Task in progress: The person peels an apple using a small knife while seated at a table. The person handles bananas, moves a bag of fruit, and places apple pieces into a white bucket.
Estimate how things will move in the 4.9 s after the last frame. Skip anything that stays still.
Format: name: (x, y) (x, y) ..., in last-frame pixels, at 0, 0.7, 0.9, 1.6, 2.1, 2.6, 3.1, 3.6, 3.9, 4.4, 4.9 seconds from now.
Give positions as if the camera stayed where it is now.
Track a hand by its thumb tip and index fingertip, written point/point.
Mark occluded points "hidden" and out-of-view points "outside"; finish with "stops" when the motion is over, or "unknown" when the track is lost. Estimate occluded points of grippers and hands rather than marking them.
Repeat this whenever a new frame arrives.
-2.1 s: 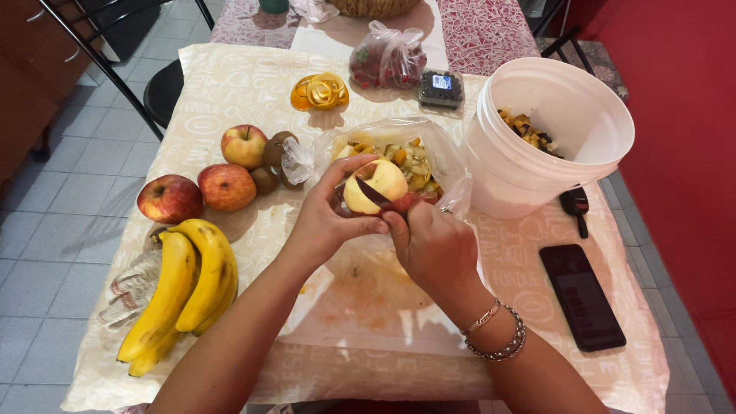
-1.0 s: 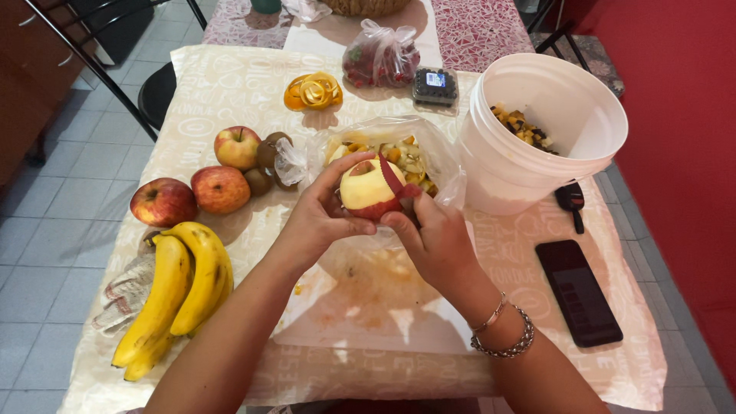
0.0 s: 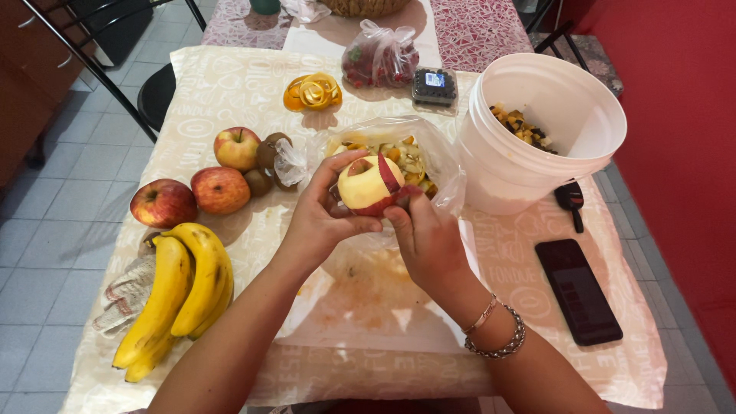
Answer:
right hand: (384, 209)/(401, 212) (385, 214)/(402, 213) (378, 216)/(404, 212) (402, 207)/(412, 221) (394, 207)/(411, 221) (394, 206)/(409, 207) (379, 216)/(404, 207) (379, 213)/(404, 203) (385, 208)/(402, 209) (379, 220)/(403, 215) (373, 218)/(399, 210)

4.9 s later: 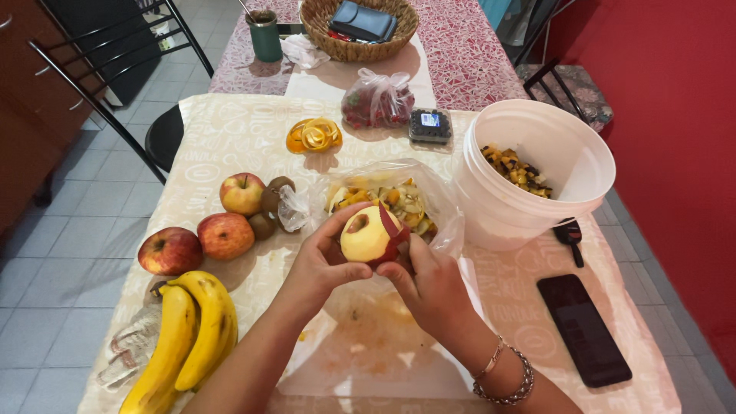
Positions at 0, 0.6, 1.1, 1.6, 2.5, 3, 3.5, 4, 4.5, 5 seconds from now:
small knife: (392, 228) (385, 239) (378, 242) (405, 224) (404, 226) (395, 233) (389, 235) (404, 225) stops
left hand: (376, 274)/(366, 201) (379, 272)/(367, 203) (383, 266)/(359, 204) (389, 280)/(369, 201) (391, 279)/(367, 205) (394, 278)/(365, 204) (390, 272)/(356, 204) (391, 274)/(370, 204) (381, 271)/(364, 208) (385, 271)/(365, 208)
right hand: (376, 265)/(401, 254) (379, 271)/(407, 263) (384, 262)/(408, 268) (412, 249)/(410, 264) (396, 252)/(404, 254) (394, 256)/(410, 263) (381, 265)/(406, 263) (407, 244)/(407, 260) (389, 251)/(406, 263) (379, 265)/(412, 259)

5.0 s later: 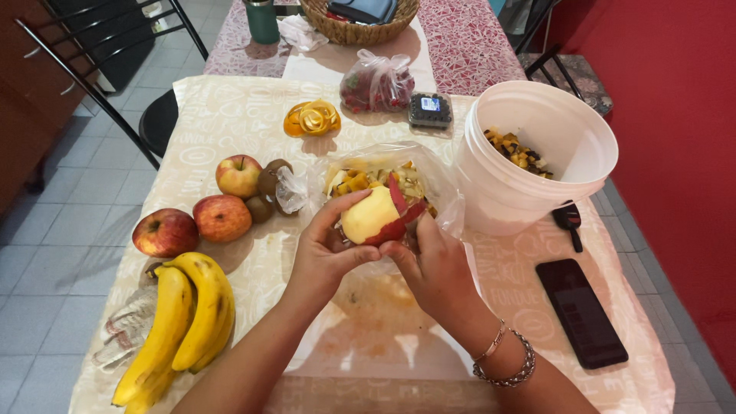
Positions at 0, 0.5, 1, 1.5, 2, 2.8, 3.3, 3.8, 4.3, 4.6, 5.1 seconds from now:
small knife: (400, 202) (384, 215) (371, 222) (399, 204) (394, 211) (395, 211) (388, 218) (385, 219) (380, 221) (394, 206) (392, 214)
left hand: (384, 253)/(363, 189) (383, 252)/(360, 188) (383, 248)/(358, 188) (388, 264)/(376, 190) (385, 263)/(376, 195) (385, 265)/(369, 189) (387, 260)/(365, 186) (389, 262)/(364, 184) (390, 265)/(367, 186) (382, 268)/(371, 188) (383, 268)/(368, 188)
right hand: (378, 247)/(411, 241) (378, 247)/(405, 248) (379, 242)/(409, 252) (395, 237)/(416, 245) (386, 246)/(415, 248) (383, 246)/(405, 247) (381, 243)/(398, 247) (380, 245)/(399, 248) (387, 234)/(403, 250) (393, 238)/(403, 250) (388, 241)/(404, 248)

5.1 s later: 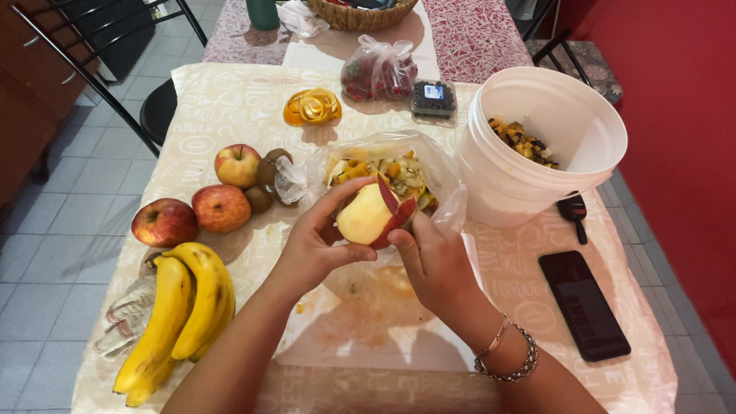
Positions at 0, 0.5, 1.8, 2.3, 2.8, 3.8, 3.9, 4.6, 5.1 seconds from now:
partly peeled red apple: (369, 215) (366, 213) (340, 125) (345, 140) (350, 154) (380, 159) (380, 156) (376, 157) (374, 166)
small knife: (392, 204) (388, 207) (373, 109) (414, 120) (389, 131) (397, 154) (397, 152) (400, 150) (407, 143)
left hand: (382, 259)/(368, 177) (378, 258)/(361, 176) (338, 166)/(347, 90) unknown
right hand: (388, 232)/(404, 239) (369, 247)/(404, 231) (393, 138)/(391, 147) (416, 154)/(441, 157) (397, 168)/(415, 168) (407, 181)/(416, 183) (409, 177)/(422, 184) (410, 169)/(406, 173) (380, 204)/(397, 153)

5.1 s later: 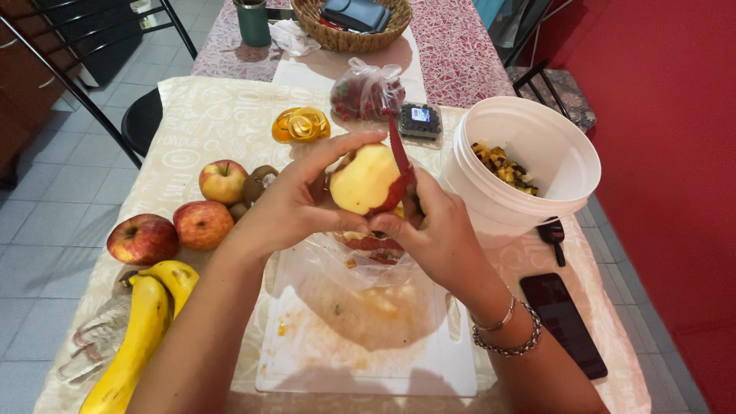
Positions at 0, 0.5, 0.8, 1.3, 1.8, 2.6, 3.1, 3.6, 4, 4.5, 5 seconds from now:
partly peeled red apple: (368, 181) (366, 179) (368, 179) (369, 177) (371, 174) (374, 186) (370, 183) (373, 178) (372, 182) (363, 242) (366, 246)
small knife: (401, 158) (395, 163) (391, 166) (383, 176) (384, 177) (403, 165) (394, 173) (382, 185) (400, 152) (386, 218) (386, 243)
left hand: (371, 231)/(380, 138) (373, 226)/(378, 139) (372, 225)/(374, 138) (378, 226)/(383, 139) (383, 217)/(382, 137) (376, 235)/(382, 142) (375, 229)/(383, 140) (381, 219)/(379, 144) (378, 229)/(386, 140) (368, 283)/(370, 206) (374, 285)/(374, 207)
right hand: (373, 219)/(390, 168) (376, 212)/(400, 202) (381, 211)/(400, 198) (388, 211)/(411, 213) (396, 201)/(414, 216) (382, 226)/(395, 178) (384, 218)/(403, 177) (398, 203)/(414, 208) (408, 185)/(414, 209) (374, 266)/(403, 267) (378, 275)/(405, 272)

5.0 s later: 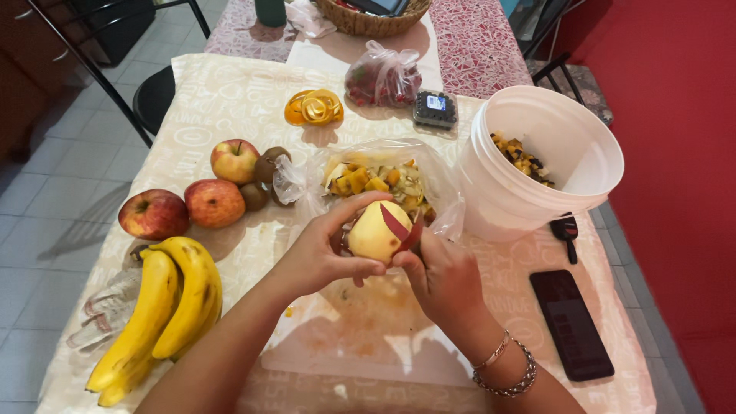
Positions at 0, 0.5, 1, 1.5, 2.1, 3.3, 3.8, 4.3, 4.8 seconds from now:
partly peeled red apple: (379, 232) (376, 230) (376, 229) (381, 227) (381, 231) (378, 236) (379, 221) (368, 218) (369, 223)
small knife: (399, 230) (393, 231) (381, 241) (402, 211) (401, 222) (386, 245) (410, 208) (423, 200) (402, 204)
left hand: (386, 271)/(389, 193) (382, 266)/(384, 192) (384, 262)/(383, 196) (383, 267)/(383, 186) (384, 265)/(386, 192) (378, 252)/(377, 214) (383, 260)/(377, 183) (366, 230)/(366, 187) (365, 239)/(373, 186)
right hand: (389, 262)/(416, 260) (374, 274)/(414, 256) (378, 269)/(415, 261) (386, 264)/(418, 256) (390, 264)/(425, 263) (383, 267)/(414, 263) (391, 233)/(411, 233) (428, 169)/(424, 216) (380, 250)/(408, 241)

